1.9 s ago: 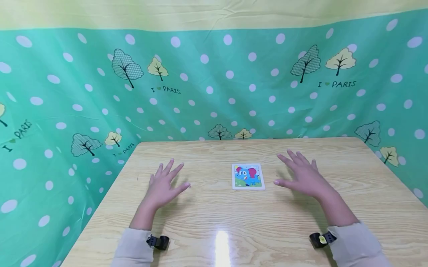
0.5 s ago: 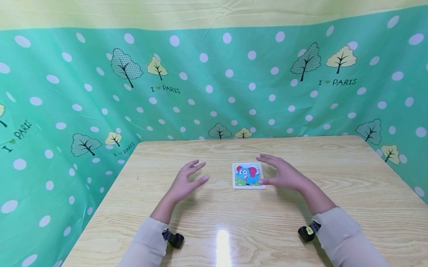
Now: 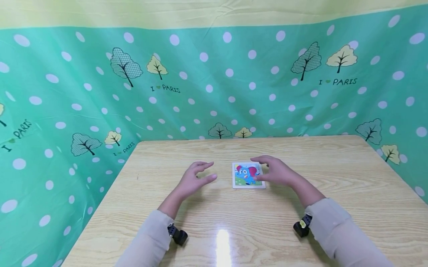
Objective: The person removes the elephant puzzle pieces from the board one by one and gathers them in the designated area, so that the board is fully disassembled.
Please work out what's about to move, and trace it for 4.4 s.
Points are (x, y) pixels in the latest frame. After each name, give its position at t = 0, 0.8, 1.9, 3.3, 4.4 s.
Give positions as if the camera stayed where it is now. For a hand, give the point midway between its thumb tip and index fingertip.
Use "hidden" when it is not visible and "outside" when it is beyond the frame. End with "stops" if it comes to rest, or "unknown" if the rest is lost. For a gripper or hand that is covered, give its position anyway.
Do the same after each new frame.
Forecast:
left hand: (212, 170) (225, 167) (232, 167) stops
right hand: (251, 170) (243, 173) stops

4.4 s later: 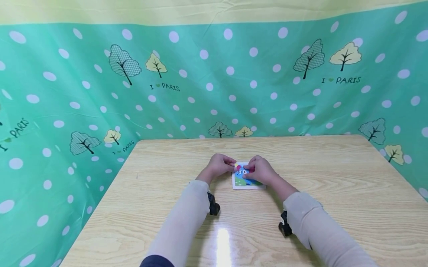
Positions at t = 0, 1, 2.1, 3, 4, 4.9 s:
yellow and red puzzle piece: (239, 168) (238, 167) (235, 165) (218, 158) stops
left hand: (234, 167) (234, 166) (230, 164) (214, 157) stops

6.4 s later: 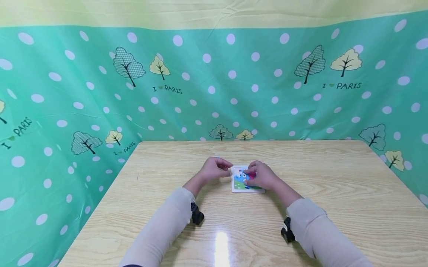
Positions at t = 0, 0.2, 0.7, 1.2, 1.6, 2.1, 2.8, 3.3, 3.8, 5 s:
blue puzzle piece: (239, 178) (239, 178) (239, 178) (239, 178) (239, 178) (239, 178) (238, 177) (238, 176) (238, 175) (220, 163)
left hand: (229, 171) (231, 173) (233, 178) (235, 179) (235, 180) (236, 180) (235, 180) (234, 177) (233, 176) (215, 166)

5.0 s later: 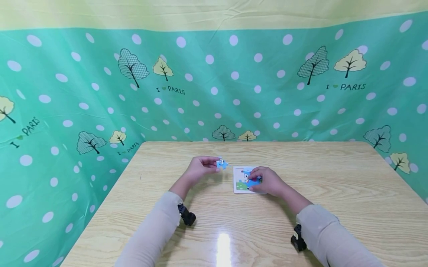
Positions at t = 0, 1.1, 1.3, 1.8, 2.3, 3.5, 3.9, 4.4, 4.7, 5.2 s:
blue puzzle piece: (222, 164) (208, 157) (207, 158) (207, 160) (208, 160) hidden (208, 160) stops
left hand: (217, 166) (203, 159) (202, 158) (203, 161) (201, 159) (212, 167) (219, 171) (229, 179) (235, 183) (239, 186)

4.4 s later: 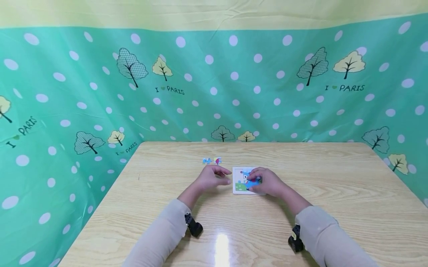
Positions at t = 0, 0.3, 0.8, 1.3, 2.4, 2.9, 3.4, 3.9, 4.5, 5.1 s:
green puzzle piece: (240, 187) (240, 187) (241, 187) (241, 186) (241, 187) (241, 186) (241, 186) (241, 186) (240, 184) (230, 177)
left hand: (228, 179) (235, 184) (239, 186) (239, 187) (239, 187) (239, 188) (238, 187) (238, 186) (237, 183) (226, 176)

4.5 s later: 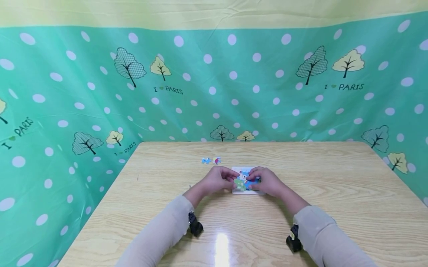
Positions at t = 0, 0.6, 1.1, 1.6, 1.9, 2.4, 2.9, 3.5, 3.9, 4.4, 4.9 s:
green puzzle piece: (239, 184) (229, 177) (219, 172) (207, 167) (200, 164) (195, 161) (195, 160) (195, 160) (195, 160) (197, 160) hidden
left hand: (236, 183) (226, 176) (215, 171) (201, 166) (194, 165) (191, 163) (190, 162) (191, 161) (191, 161) (194, 160) (205, 165)

